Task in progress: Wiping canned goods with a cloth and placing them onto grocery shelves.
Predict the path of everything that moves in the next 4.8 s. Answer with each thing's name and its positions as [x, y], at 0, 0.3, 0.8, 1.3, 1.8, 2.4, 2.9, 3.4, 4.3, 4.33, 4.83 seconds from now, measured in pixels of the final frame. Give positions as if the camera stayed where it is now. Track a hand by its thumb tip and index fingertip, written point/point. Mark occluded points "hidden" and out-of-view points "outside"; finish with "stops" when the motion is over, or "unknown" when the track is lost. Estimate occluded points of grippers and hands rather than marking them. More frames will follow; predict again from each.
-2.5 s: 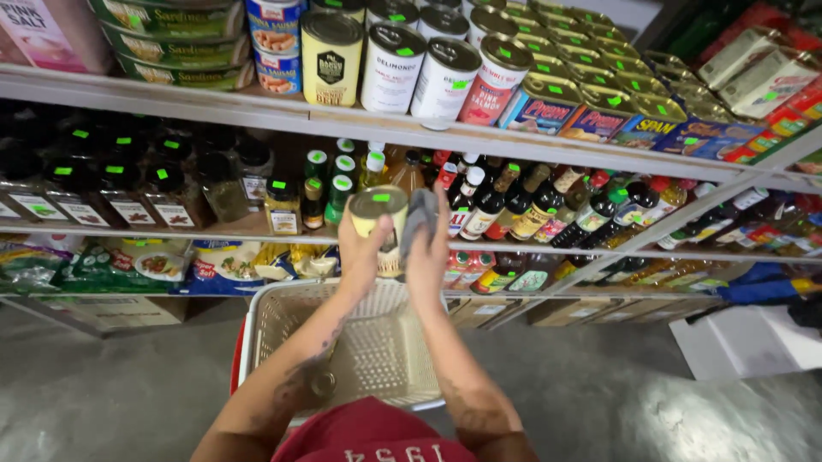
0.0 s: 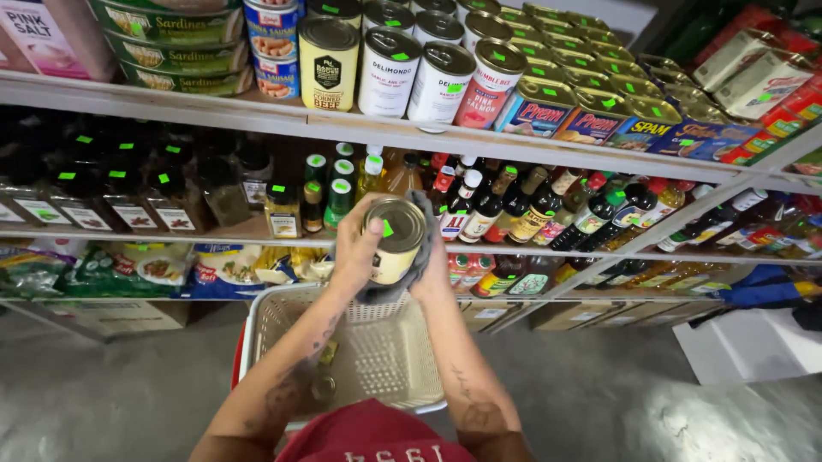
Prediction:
gray cleaning cloth: [414, 257] [415, 239] [415, 221] [390, 272] [440, 205] [408, 61] outside outside outside outside outside
yellow corned beef can: [393, 239] [386, 245] [382, 214] [379, 225] [395, 218] outside outside outside outside outside outside
left hand: [379, 215]/[394, 196] [368, 204]/[386, 198] [360, 201]/[363, 183] [315, 190]/[363, 175] [421, 244]/[366, 152] outside outside outside outside outside outside
right hand: [429, 208]/[414, 198] [416, 213]/[406, 204] [416, 216]/[418, 205] [429, 215]/[403, 214] [447, 189]/[444, 169] [382, 24]/outside outside outside outside outside outside

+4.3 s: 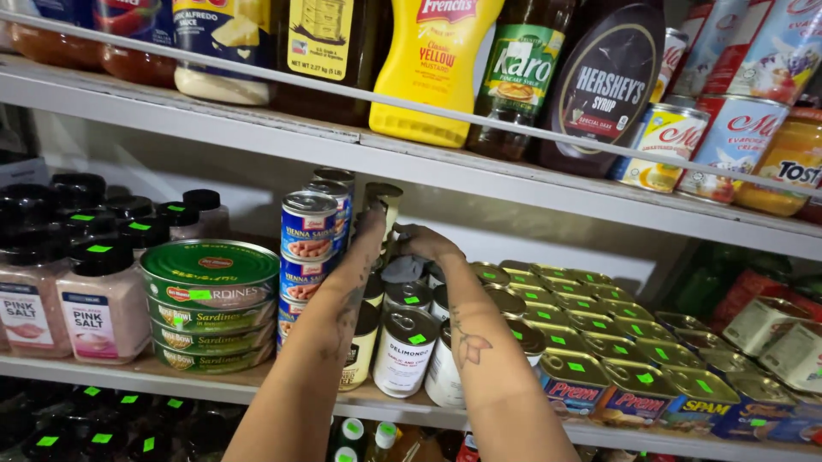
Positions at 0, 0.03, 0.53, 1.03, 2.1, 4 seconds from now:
gray cleaning cloth: [403, 266] [404, 266] [397, 269] [433, 247] outside outside
left hand: [377, 200]/[369, 217] [376, 200]/[370, 217] [371, 196]/[364, 219] [444, 197]/[429, 201] outside outside
right hand: [393, 253]/[398, 235] [392, 253]/[397, 236] [393, 246]/[393, 238] [435, 223]/[439, 217] outside outside

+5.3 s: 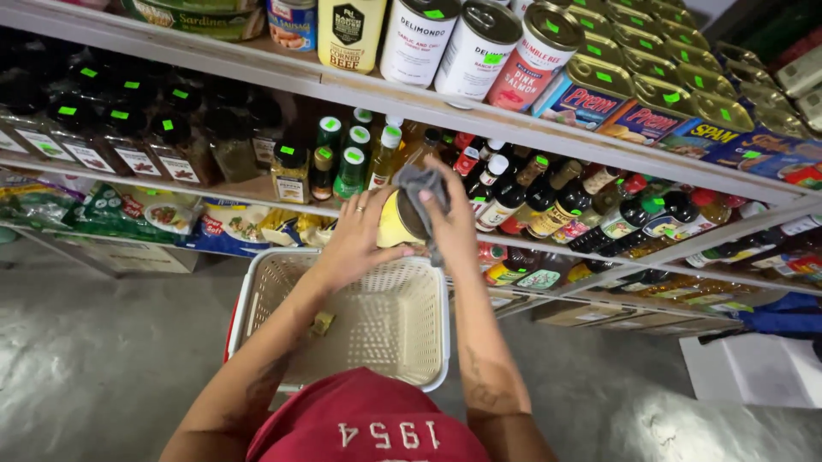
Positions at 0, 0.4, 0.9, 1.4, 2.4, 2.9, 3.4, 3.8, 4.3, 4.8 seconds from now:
gray cleaning cloth: [425, 199] [414, 215] [414, 219] [440, 206] [400, 206] [421, 194] [430, 200] [435, 179] outside outside
yellow corned beef can: [399, 218] [397, 224] [396, 225] [396, 210] [380, 210] [377, 201] [386, 200] [390, 198] outside outside
left hand: [417, 257]/[396, 186] [414, 262]/[401, 192] [394, 226]/[386, 192] [385, 205]/[370, 179] [388, 203]/[378, 184] [375, 181]/[351, 180] [379, 190]/[354, 170] [391, 201]/[373, 154] outside outside
right hand: [418, 197]/[419, 176] [415, 221]/[417, 217] [414, 207]/[409, 191] [460, 201]/[443, 192] [419, 190]/[433, 177] [421, 202]/[430, 184] [435, 186]/[428, 176] [432, 163]/[430, 130] outside outside

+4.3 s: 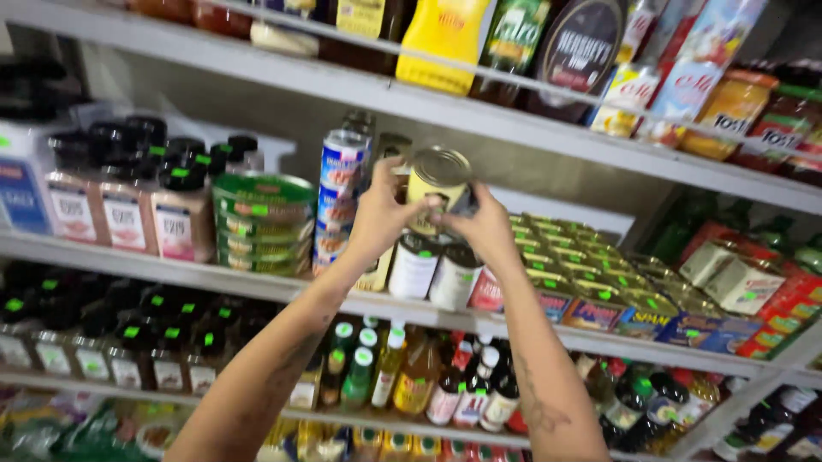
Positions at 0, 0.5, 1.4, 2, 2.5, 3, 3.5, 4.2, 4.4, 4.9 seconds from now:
gray cleaning cloth: [457, 221] [413, 198] [415, 206] [415, 211] [439, 201] outside outside outside [364, 455] [356, 422]
yellow corned beef can: [435, 187] [399, 164] [387, 169] [387, 174] [386, 184] hidden hidden hidden hidden hidden
left hand: [443, 205]/[416, 172] [388, 149]/[381, 151] [384, 189]/[387, 184] [382, 192]/[385, 181] [419, 248]/[421, 211] outside outside outside outside/[346, 440] [352, 425]/[343, 418]
right hand: [426, 222]/[455, 184] [397, 176]/[412, 158] [406, 194]/[412, 185] [407, 203]/[409, 190] [431, 210]/[435, 191] outside outside outside/[372, 457] [352, 432]/[345, 409] [352, 433]/[349, 404]

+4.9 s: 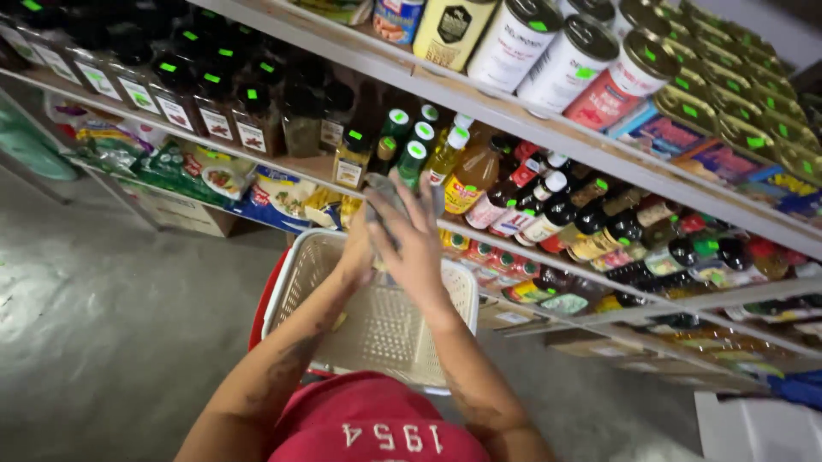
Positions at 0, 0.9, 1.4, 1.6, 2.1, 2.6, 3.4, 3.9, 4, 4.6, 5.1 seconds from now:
gray cleaning cloth: [392, 209] [423, 203] [404, 190] [442, 173] [421, 243] [426, 193] [464, 183] [440, 188] [436, 200] [433, 228] [438, 220]
yellow corned beef can: [380, 250] [403, 199] [413, 206] [417, 209] [422, 195] [406, 205] [426, 211] [420, 214] [415, 212] [410, 206] [409, 202]
left hand: [385, 208]/[376, 197] [421, 235]/[405, 167] [405, 180]/[399, 164] [404, 167]/[410, 170] [421, 165]/[405, 151] [396, 172]/[409, 176] [406, 168]/[417, 161] [415, 180]/[425, 168] [410, 177]/[420, 171] [371, 158]/[395, 152] [348, 164]/[390, 150]
right hand: [386, 218]/[387, 191] [422, 204]/[425, 205] [405, 203]/[416, 177] [446, 180]/[446, 169] [450, 198]/[445, 189] [419, 198]/[431, 171] [463, 180]/[469, 154] [434, 197]/[428, 185] [422, 204]/[421, 186] [449, 177]/[442, 165] [449, 195]/[442, 180]

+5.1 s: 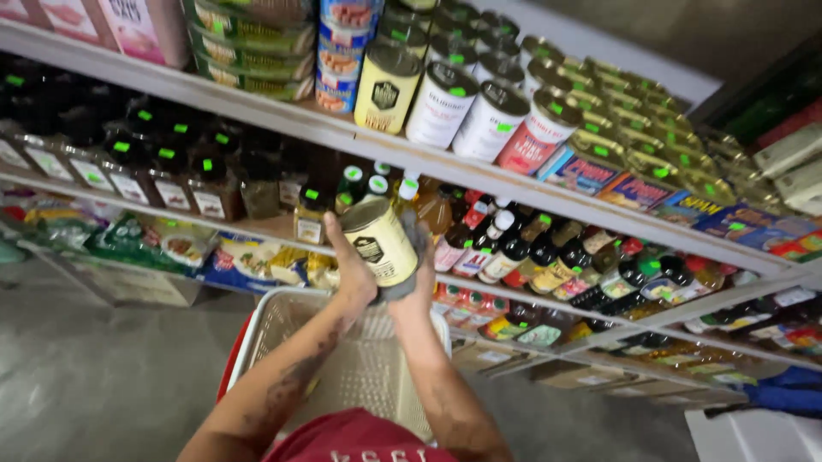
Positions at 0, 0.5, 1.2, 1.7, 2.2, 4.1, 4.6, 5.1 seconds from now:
gray cleaning cloth: [408, 257] [480, 174] [465, 30] [449, 13] [445, 19] [366, 338] [345, 363] [338, 349]
yellow corned beef can: [380, 243] [466, 107] outside outside outside hidden hidden hidden
yellow corned beef can: [307, 379] [307, 379] [307, 379] [307, 379] [307, 379] [307, 379] [323, 360] [331, 353]
left hand: [322, 212]/[360, 198] [453, 97]/[460, 31] outside outside outside [336, 326]/[334, 336] [302, 355]/[289, 338] [334, 325]/[321, 341]
right hand: [416, 233]/[409, 221] [425, 158]/[478, 114] outside outside outside [351, 318]/[357, 313] [344, 353]/[341, 345] [344, 341]/[346, 329]

